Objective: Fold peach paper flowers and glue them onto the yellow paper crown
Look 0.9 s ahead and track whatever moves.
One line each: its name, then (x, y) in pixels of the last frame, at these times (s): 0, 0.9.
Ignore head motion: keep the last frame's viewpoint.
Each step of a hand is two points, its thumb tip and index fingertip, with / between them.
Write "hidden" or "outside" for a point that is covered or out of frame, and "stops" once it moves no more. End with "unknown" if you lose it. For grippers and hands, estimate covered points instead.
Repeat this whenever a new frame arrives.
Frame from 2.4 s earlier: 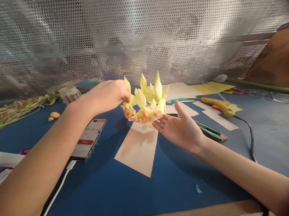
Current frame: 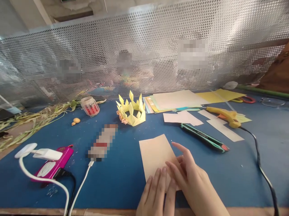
right hand: (170, 161)/(169, 147) (171, 169)/(165, 157)

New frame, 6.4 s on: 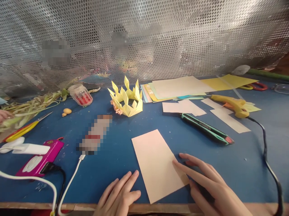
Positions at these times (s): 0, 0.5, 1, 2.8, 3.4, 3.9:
peach paper sheet: (158, 164) (158, 163) (153, 161) (150, 134) (148, 134) (147, 133)
green and black utility knife: (207, 129) (207, 129) (205, 127) hidden (186, 131) (186, 131)
right hand: (193, 177)/(171, 163) (193, 178)/(171, 166) (193, 128)/(194, 118) unknown

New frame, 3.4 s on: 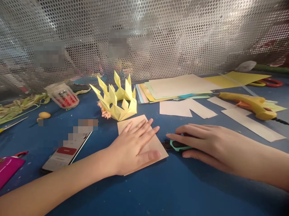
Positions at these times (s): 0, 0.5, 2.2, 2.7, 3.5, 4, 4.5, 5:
green and black utility knife: (199, 143) (199, 142) (206, 150) (205, 147) (202, 142) (197, 148) (198, 148) (193, 152)
left hand: (166, 154)/(158, 128) (161, 148)/(160, 129) (159, 149)/(162, 131) (158, 150)/(162, 149) (151, 149)/(158, 154) (159, 150)/(160, 151) stops
right hand: (184, 149)/(167, 140) (185, 154)/(168, 148) (186, 159)/(172, 152) unknown

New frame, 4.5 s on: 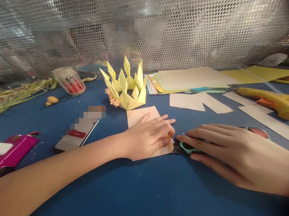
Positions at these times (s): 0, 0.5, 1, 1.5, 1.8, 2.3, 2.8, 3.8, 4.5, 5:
peach paper sheet: (149, 132) (149, 132) (149, 132) (149, 132) (149, 132) (150, 134) (150, 140) stops
green and black utility knife: (221, 140) (219, 143) (220, 145) (219, 147) (218, 147) (213, 142) (209, 141) (208, 148) (206, 151) (205, 153)
left hand: (173, 141)/(169, 143) (172, 142)/(169, 141) (173, 142)/(169, 140) (173, 143)/(168, 140) (173, 142)/(167, 140) (172, 137)/(169, 136) (168, 135)/(171, 137) (163, 132)/(167, 136) (167, 134)/(168, 135) (169, 135)/(168, 135)
right hand: (197, 149)/(177, 143) (193, 151)/(169, 136) (188, 153)/(175, 146) (184, 155)/(176, 147) (183, 156)/(179, 153) (185, 152)/(176, 146) (188, 153)/(179, 149) (184, 165)/(176, 156) (182, 168)/(176, 160) (180, 170)/(171, 158)

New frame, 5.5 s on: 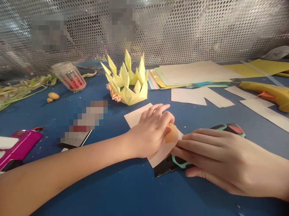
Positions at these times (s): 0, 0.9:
peach paper sheet: (153, 134) (162, 133)
green and black utility knife: (212, 126) (219, 101)
left hand: (165, 127)/(169, 129) (154, 111)/(162, 114)

